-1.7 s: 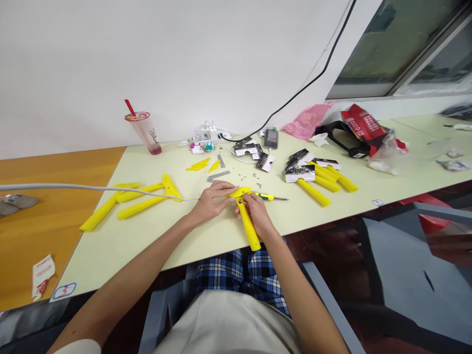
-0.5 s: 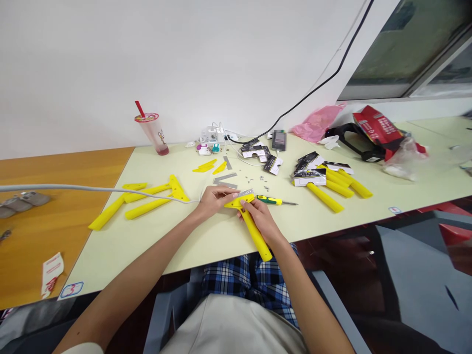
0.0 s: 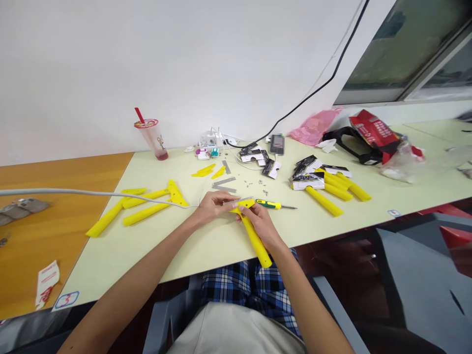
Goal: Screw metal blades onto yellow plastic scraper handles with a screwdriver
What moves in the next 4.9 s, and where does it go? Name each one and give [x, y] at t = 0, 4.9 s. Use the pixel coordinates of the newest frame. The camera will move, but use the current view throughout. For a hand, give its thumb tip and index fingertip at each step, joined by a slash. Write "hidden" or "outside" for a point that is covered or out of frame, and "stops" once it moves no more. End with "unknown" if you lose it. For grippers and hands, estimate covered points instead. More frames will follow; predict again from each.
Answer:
yellow scraper handle: [253, 234] [234, 206]
yellow clamp plate: [244, 205] [226, 187]
metal scraper blade: [243, 200] [229, 182]
left hand: [238, 205]/[240, 199] [224, 191]/[222, 185]

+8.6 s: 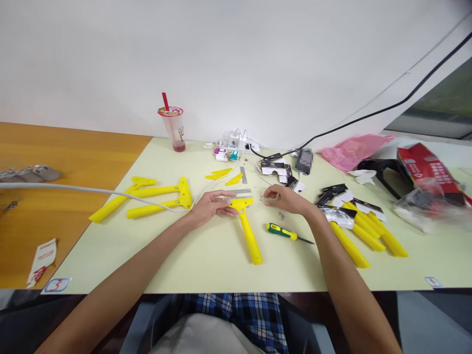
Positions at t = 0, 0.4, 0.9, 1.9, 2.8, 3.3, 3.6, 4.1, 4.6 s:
right hand: [264, 202]/[265, 199] [265, 200]/[266, 201] [252, 188]/[252, 190] [234, 203]/[230, 206] [258, 182]/[256, 183] [272, 200]/[273, 199] [270, 199]/[270, 201] [251, 196]/[249, 197] [247, 206]/[246, 207]

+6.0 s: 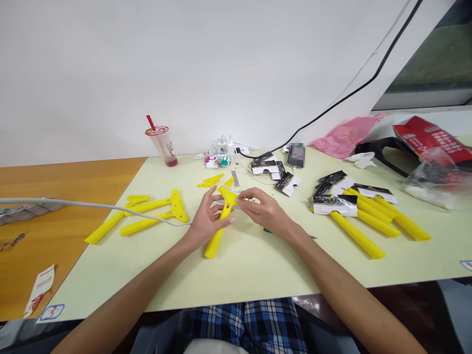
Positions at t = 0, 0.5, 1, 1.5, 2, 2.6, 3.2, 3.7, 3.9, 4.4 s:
yellow scraper handle: [221, 224] [223, 219] [219, 216] [207, 223] [211, 225] stops
green and yellow screwdriver: [275, 228] [275, 228] [275, 228] [275, 228] [275, 228] [275, 228] [276, 229] [272, 176] [268, 177] [266, 181]
left hand: [235, 218]/[221, 186] [229, 217]/[237, 196] [227, 218]/[229, 198] [219, 211]/[217, 193] [225, 215]/[221, 199] [226, 218]/[221, 200] [230, 217]/[225, 201] [223, 215]/[218, 200] [223, 213]/[219, 200] [226, 215]/[221, 203]
right hand: [243, 206]/[234, 207] [246, 203]/[231, 204] [234, 196]/[220, 194] [222, 192]/[228, 191] [230, 191]/[236, 195] [232, 195]/[242, 198] [267, 234]/[267, 218] [271, 165]/[271, 150] [271, 166]/[275, 155] [269, 175]/[273, 164]

